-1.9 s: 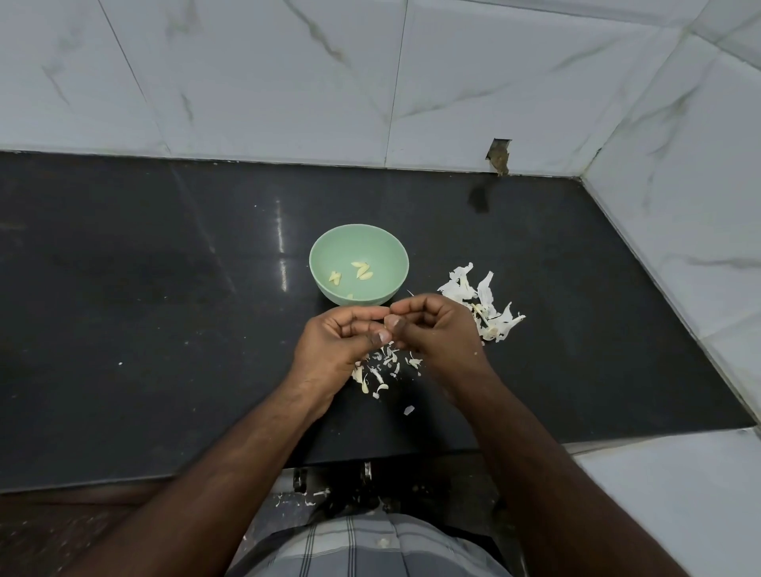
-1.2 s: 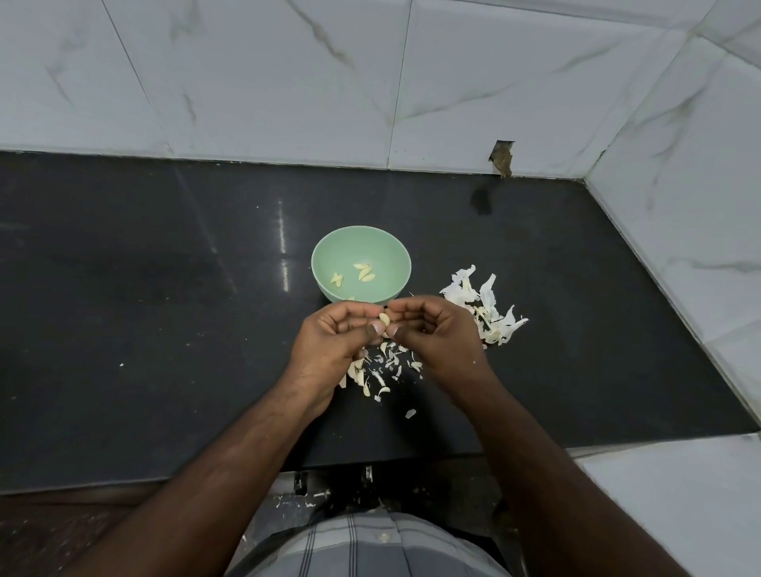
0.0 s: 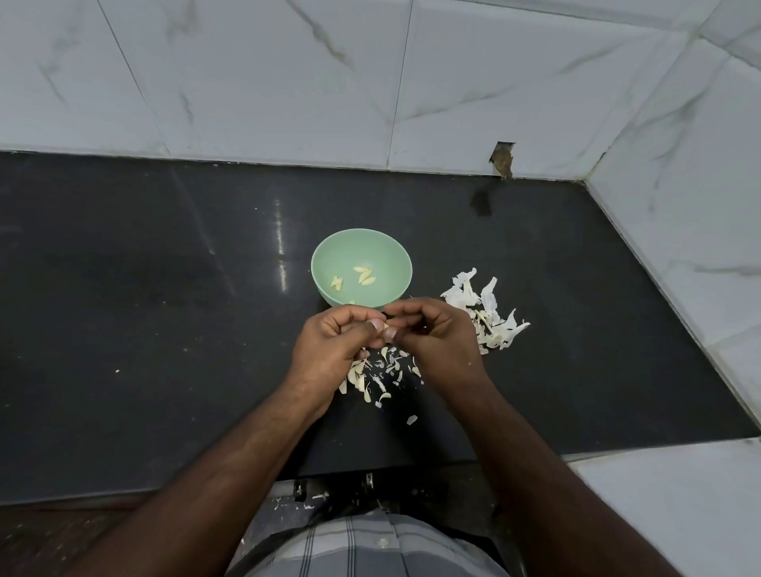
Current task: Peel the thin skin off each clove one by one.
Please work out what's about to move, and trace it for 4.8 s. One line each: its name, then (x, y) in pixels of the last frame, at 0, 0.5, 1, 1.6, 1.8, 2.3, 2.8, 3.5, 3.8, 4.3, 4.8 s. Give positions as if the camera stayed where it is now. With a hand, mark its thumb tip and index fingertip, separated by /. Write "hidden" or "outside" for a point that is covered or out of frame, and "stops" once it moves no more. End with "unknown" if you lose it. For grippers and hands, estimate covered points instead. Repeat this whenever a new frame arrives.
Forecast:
right hand: (386, 332)/(386, 310) (381, 329)/(387, 298) (388, 325)/(386, 297) (385, 323)/(382, 303) (384, 325)/(381, 300) (374, 332)/(371, 318) (379, 327)/(380, 323) (387, 336)/(377, 304) (383, 335)/(375, 314) (382, 334)/(378, 322) (404, 322)/(401, 316)

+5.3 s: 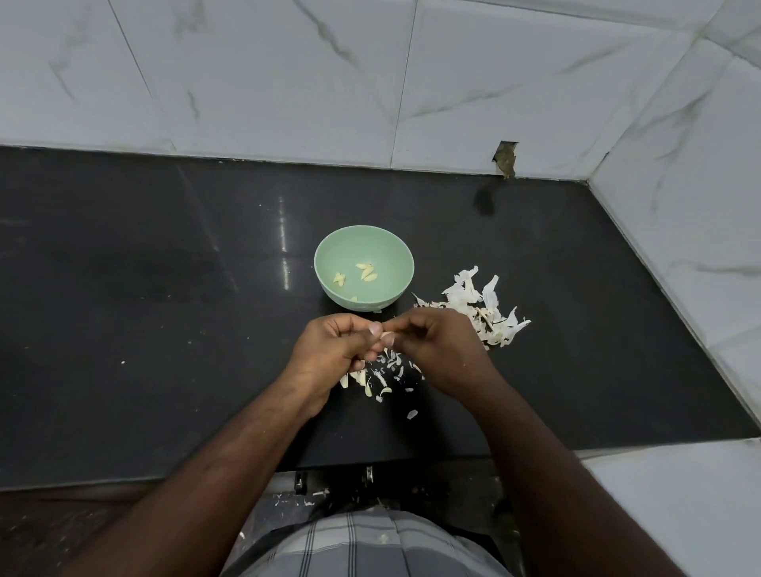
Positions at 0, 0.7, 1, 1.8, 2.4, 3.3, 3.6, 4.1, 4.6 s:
small garlic clove: (382, 335) (364, 293) stops
garlic clove with long thin tip: hidden hidden (365, 337) hidden hidden (389, 331) (390, 323) (414, 323) (405, 325)
left hand: (377, 330)/(382, 335) (379, 365)/(382, 359) (385, 382)/(392, 376) (384, 344)/(389, 336) (372, 338)/(378, 336) (391, 334)/(388, 324) (388, 324)/(392, 323) (396, 336)/(411, 322) (398, 327)/(400, 327)
right hand: (384, 338)/(379, 326) (404, 353)/(402, 351) (418, 363)/(415, 357) (414, 346)/(415, 326) (409, 347)/(404, 333) (396, 325)/(391, 326) (399, 318)/(392, 320) (408, 332)/(411, 316) (395, 328)/(399, 322)

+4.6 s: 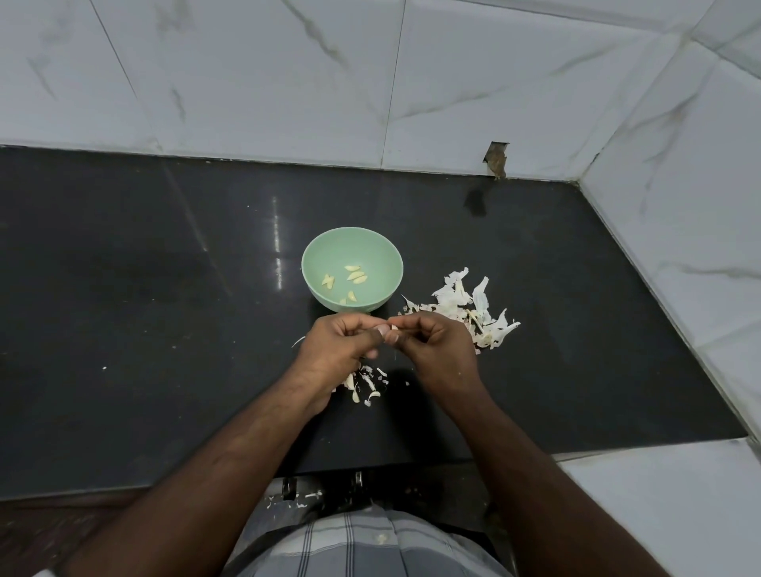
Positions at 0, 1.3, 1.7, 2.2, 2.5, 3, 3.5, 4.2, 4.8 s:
garlic clove with long thin tip: (392, 328) (377, 331) (380, 334) (380, 337) (374, 330) (365, 319) (376, 320) (374, 326) (377, 331)
left hand: (385, 331)/(388, 331) (377, 337)/(379, 322) (376, 337)/(383, 327) (377, 340)/(384, 330) (371, 334)/(373, 324) (365, 322)/(364, 314) (371, 324)/(375, 313) (373, 327)/(383, 314) (373, 337)/(376, 327)
right hand: (382, 332)/(387, 326) (373, 337)/(379, 337) (385, 340)/(384, 340) (384, 342)/(394, 344) (382, 332)/(382, 321) (395, 327)/(393, 318) (382, 325)/(379, 325) (379, 326)/(383, 331) (385, 332)/(393, 338)

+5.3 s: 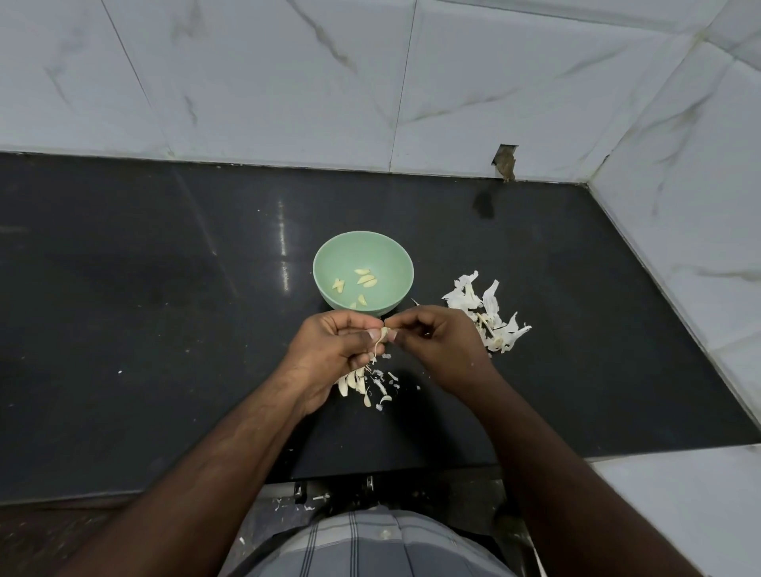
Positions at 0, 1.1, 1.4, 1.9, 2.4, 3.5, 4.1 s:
right hand: (389, 334)/(387, 324) (392, 340)/(391, 328) (392, 348)/(391, 334) (397, 342)/(394, 324) (409, 336)/(405, 320) (392, 342)/(387, 348) (392, 334)/(391, 338)

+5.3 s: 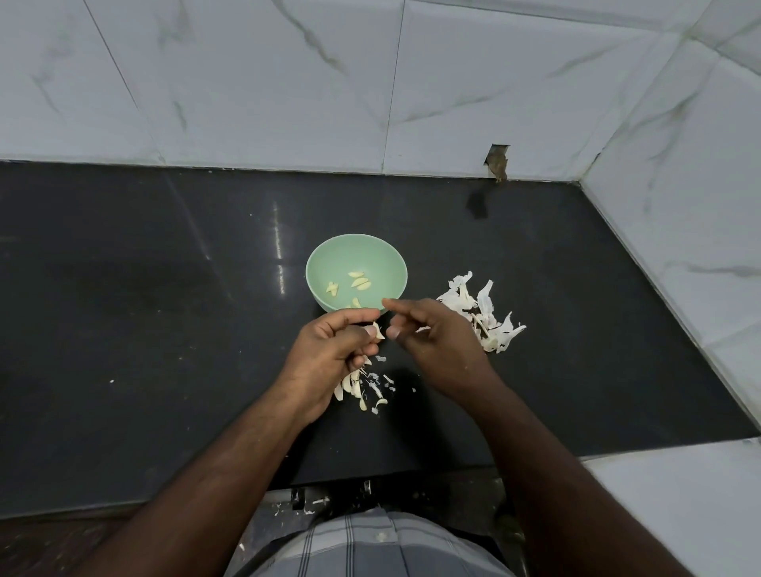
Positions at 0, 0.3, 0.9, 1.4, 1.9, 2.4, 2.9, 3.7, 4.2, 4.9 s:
garlic clove with long thin tip: (378, 332) (375, 332) (377, 336) (380, 342) (377, 343) (399, 336) (390, 302) (350, 307) stops
plump garlic clove: hidden hidden hidden hidden hidden hidden hidden hidden (346, 350) (369, 337)
left hand: (373, 332)/(378, 318) (373, 336)/(373, 324) (368, 334)/(369, 328) (371, 341)/(373, 333) (372, 347)/(370, 327) (348, 347)/(377, 342) (315, 336)/(342, 327) (306, 353)/(313, 345) (308, 350)/(314, 340) (368, 345)/(365, 333)
right hand: (394, 331)/(384, 303) (378, 334)/(382, 329) (387, 342)/(382, 328) (396, 347)/(388, 334) (405, 338)/(400, 326) (391, 348)/(386, 329) (390, 300)/(387, 299) (340, 357)/(337, 356) (345, 353)/(334, 344) (379, 342)/(373, 339)

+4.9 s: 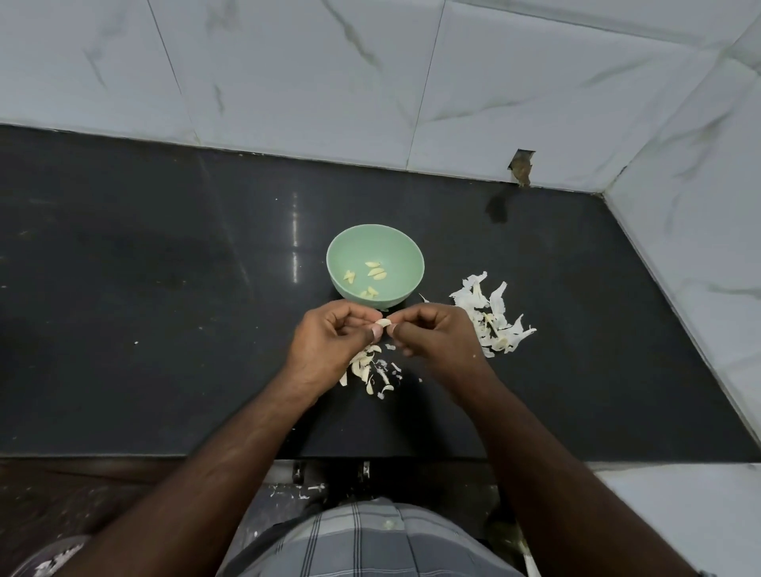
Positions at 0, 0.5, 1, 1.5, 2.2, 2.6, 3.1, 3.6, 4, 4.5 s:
plump garlic clove: (383, 322) (420, 318) (448, 323) (447, 325) (403, 305) (413, 313) (408, 316) (409, 316) (415, 320) (417, 323)
left hand: (381, 330)/(379, 318) (414, 323)/(419, 312) (439, 326)/(452, 314) (440, 331)/(447, 322) (406, 313)/(405, 302) (411, 317)/(417, 309) (402, 319)/(409, 317) (403, 322)/(409, 313) (407, 326)/(414, 316) (408, 332)/(412, 321)
right hand: (392, 329)/(386, 325) (428, 322)/(422, 323) (454, 328)/(451, 327) (454, 327)/(454, 317) (438, 325)/(431, 321) (417, 309)/(418, 304) (415, 314)/(408, 311) (419, 316)/(414, 316) (425, 320)/(418, 319) (428, 320)/(423, 304)

